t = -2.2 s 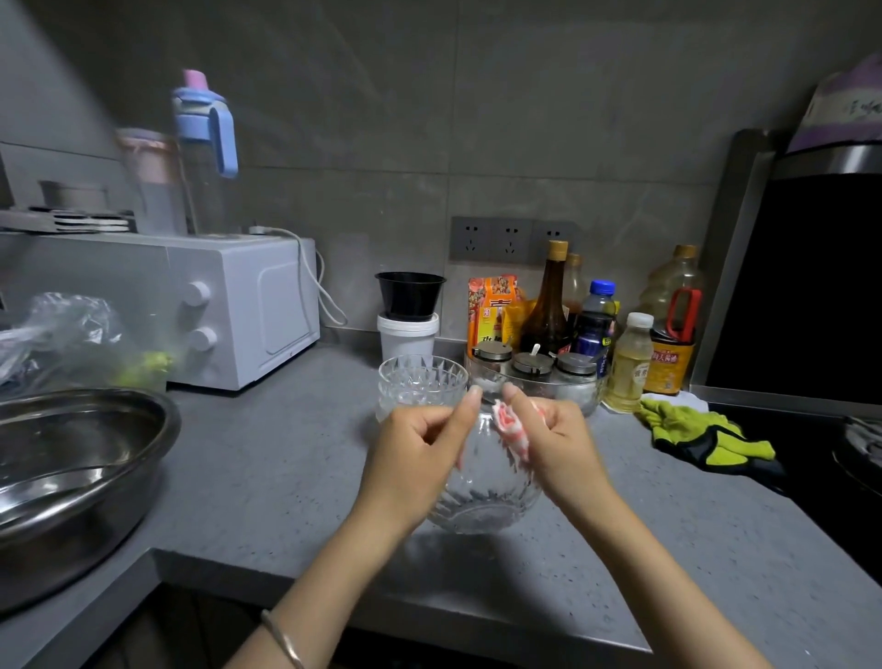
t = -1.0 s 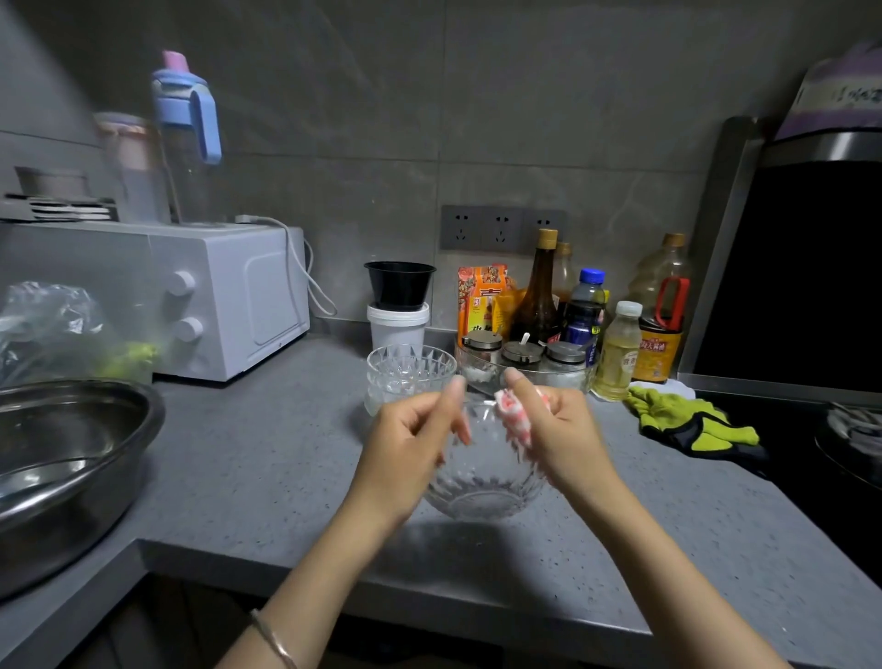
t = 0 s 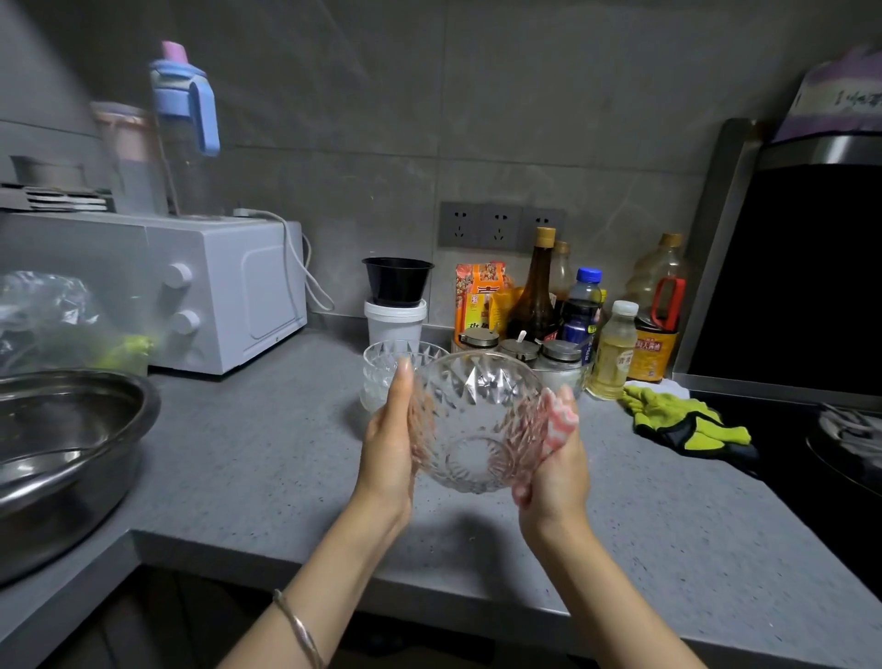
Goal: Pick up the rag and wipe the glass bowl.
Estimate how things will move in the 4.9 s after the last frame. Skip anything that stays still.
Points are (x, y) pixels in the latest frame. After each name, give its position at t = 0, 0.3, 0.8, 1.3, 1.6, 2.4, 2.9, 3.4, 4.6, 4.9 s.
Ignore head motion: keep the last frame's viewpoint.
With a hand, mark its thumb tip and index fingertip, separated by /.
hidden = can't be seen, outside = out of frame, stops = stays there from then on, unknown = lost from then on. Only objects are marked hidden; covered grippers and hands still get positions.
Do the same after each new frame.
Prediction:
patterned glass bowl: (478, 421) (463, 475) (456, 452) (464, 433) (462, 465) (485, 419) (474, 442) (472, 450) (469, 467) (491, 457)
pink and white striped rag: (554, 429) (503, 475) (463, 478) (434, 459) (473, 463) (463, 445) (467, 462) (486, 452) (484, 467) (455, 468)
left hand: (413, 364)/(452, 370) (435, 411)/(481, 459) (419, 410)/(448, 403) (408, 406)/(425, 380) (430, 415)/(453, 391) (455, 419)/(449, 374) (442, 427)/(453, 378) (438, 423)/(454, 377) (436, 424)/(452, 387) (447, 435)/(461, 399)
right hand: (558, 391)/(517, 393) (522, 421)/(514, 475) (438, 496)/(414, 424) (441, 572)/(409, 480) (520, 519)/(481, 496) (470, 512)/(448, 478) (482, 506)/(467, 502) (544, 513)/(504, 491) (522, 518)/(500, 512) (436, 534)/(420, 499)

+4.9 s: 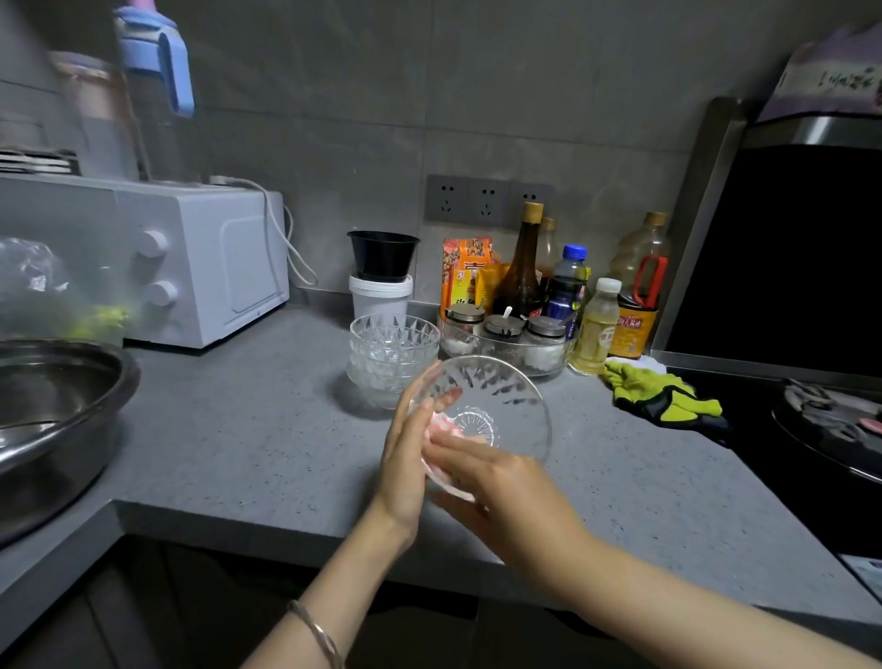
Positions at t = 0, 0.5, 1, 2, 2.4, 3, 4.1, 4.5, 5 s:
patterned glass bowl: (480, 423) (478, 461) (467, 439) (482, 456) (483, 499) (455, 484) (504, 463) (485, 442) (494, 457)
pink and white striped rag: (445, 433) (466, 412) (487, 434) (483, 491) (498, 449) (493, 482) (552, 451) (565, 453) (542, 444)
left hand: (437, 402)/(450, 368) (457, 394)/(480, 383) (430, 391)/(461, 374) (457, 408)/(433, 456) (443, 411)/(419, 478) (438, 385)/(431, 454) (467, 365)/(472, 437) (441, 367)/(471, 388) (493, 362)/(482, 411)
right hand: (426, 496)/(410, 464) (551, 451)/(478, 427) (490, 530)/(486, 486) (477, 525)/(476, 506) (536, 389)/(493, 410) (463, 458)/(463, 471) (532, 386)/(537, 450) (556, 389)/(525, 445) (517, 382)/(513, 435)

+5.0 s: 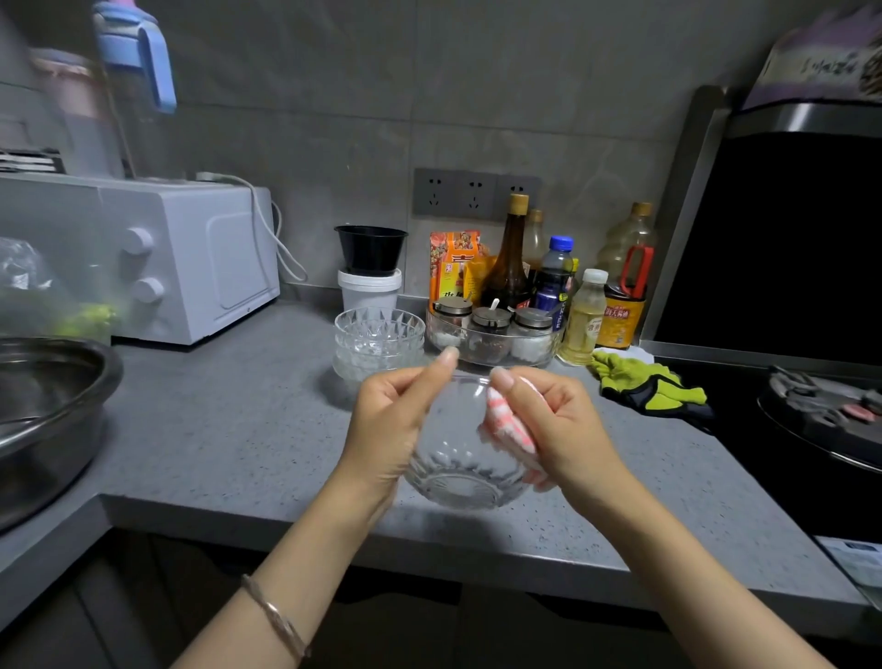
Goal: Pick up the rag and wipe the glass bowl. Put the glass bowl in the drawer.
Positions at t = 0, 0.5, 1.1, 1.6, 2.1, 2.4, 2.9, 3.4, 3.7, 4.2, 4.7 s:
patterned glass bowl: (466, 444) (471, 449) (476, 444) (475, 411) (482, 441) (460, 414) (425, 417) (419, 405) (429, 400) (457, 430) (503, 445)
pink and white striped rag: (511, 430) (518, 427) (525, 425) (554, 417) (544, 413) (536, 442) (452, 407) (442, 434) (462, 422) (503, 374) (562, 486)
left hand: (463, 350)/(457, 400) (478, 350)/(446, 419) (465, 344)/(454, 408) (419, 346)/(461, 362) (446, 367)/(477, 393) (405, 357)/(441, 369) (396, 366)/(438, 383) (375, 349)/(423, 369) (381, 350)/(419, 366) (410, 369)/(442, 395) (471, 373)/(470, 415)
right hand: (485, 370)/(485, 423) (481, 369)/(488, 418) (497, 360)/(490, 407) (534, 351)/(502, 398) (515, 349)/(494, 389) (532, 414)/(500, 409) (425, 419)/(425, 346) (444, 431)/(449, 357) (452, 424)/(471, 348) (498, 354)/(473, 365) (591, 385)/(558, 375)

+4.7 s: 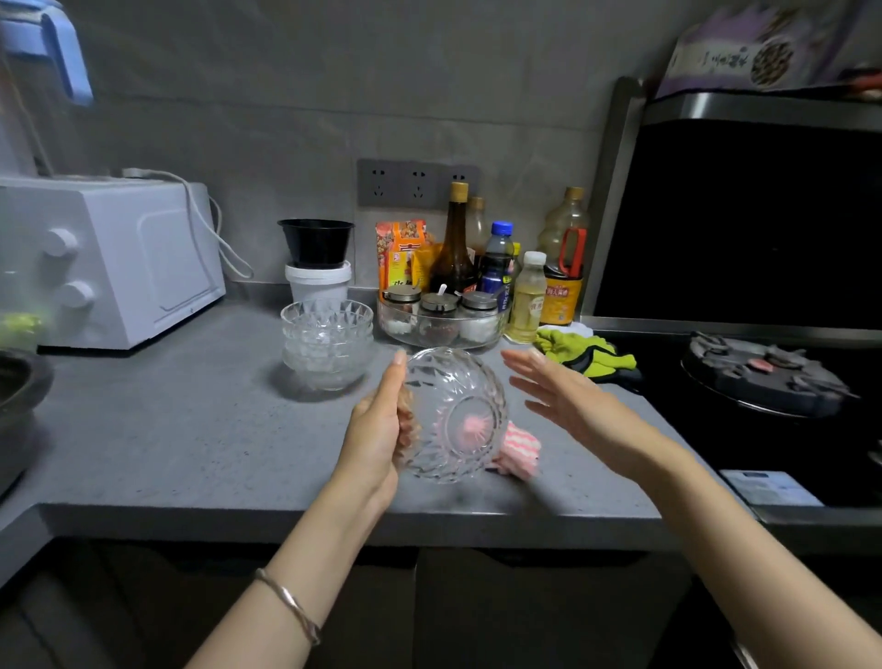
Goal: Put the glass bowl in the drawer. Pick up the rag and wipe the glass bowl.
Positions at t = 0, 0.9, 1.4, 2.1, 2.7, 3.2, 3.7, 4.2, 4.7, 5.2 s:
patterned glass bowl: (446, 414) outside outside outside outside outside outside outside outside hidden
left hand: (413, 350)/(415, 390) outside outside/(837, 655) outside outside outside outside outside (659, 442)/(647, 415) (480, 446)/(450, 428)
right hand: (520, 352)/(495, 348) outside outside outside outside outside outside outside (713, 505)/(704, 435) (513, 430)/(514, 404)

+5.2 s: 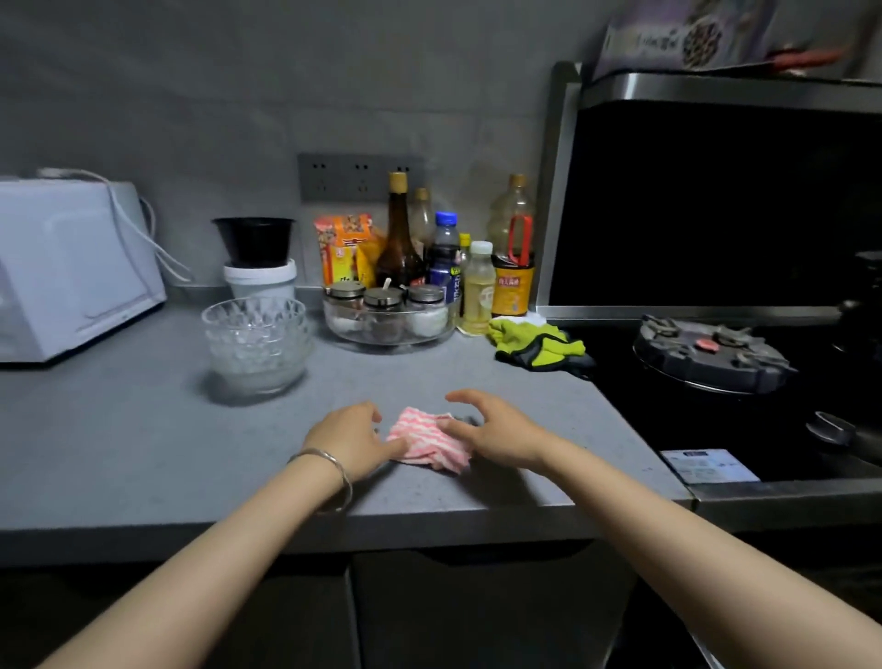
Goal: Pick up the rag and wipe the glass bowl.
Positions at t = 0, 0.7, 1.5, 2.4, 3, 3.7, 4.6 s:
pink and white striped rag: (430, 439) (352, 395) (319, 339) (281, 294) (306, 299) (295, 300) (314, 307)
patterned glass bowl: (255, 328) (255, 328) (267, 327) (306, 344) (316, 355) (308, 354) (324, 355)
left hand: (408, 439)/(380, 423) (358, 344)/(378, 320) (276, 324)/(270, 333) (261, 279)/(307, 324) (254, 292)/(258, 343) (241, 271)/(249, 329) (271, 265)/(291, 325)
right hand: (438, 420)/(444, 393) (355, 388)/(345, 394) (347, 313)/(322, 340) (277, 305)/(277, 269) (318, 267)/(301, 285) (320, 271)/(290, 284) (328, 276)/(333, 334)

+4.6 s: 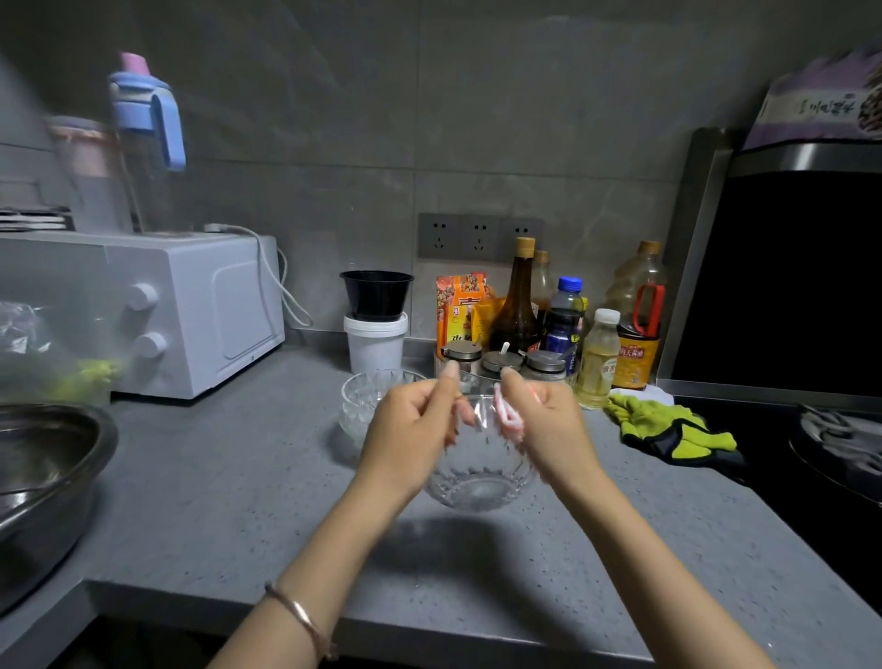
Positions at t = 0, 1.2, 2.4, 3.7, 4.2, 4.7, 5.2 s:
pink and white striped rag: (507, 412) (531, 420) (541, 413) (536, 414) (492, 449) (546, 431) (515, 474)
patterned glass bowl: (480, 446) (477, 451) (484, 445) (481, 449) (453, 447) (475, 437) (471, 481)
left hand: (456, 358)/(469, 422) (422, 367)/(448, 422) (420, 367)/(455, 416) (416, 367)/(451, 406) (411, 378)/(436, 411) (413, 382)/(442, 390) (444, 421)/(485, 464)
right hand: (501, 366)/(502, 430) (522, 374)/(521, 437) (523, 365)/(517, 423) (522, 368)/(526, 430) (497, 437)/(491, 376) (547, 388)/(509, 403) (534, 414)/(516, 475)

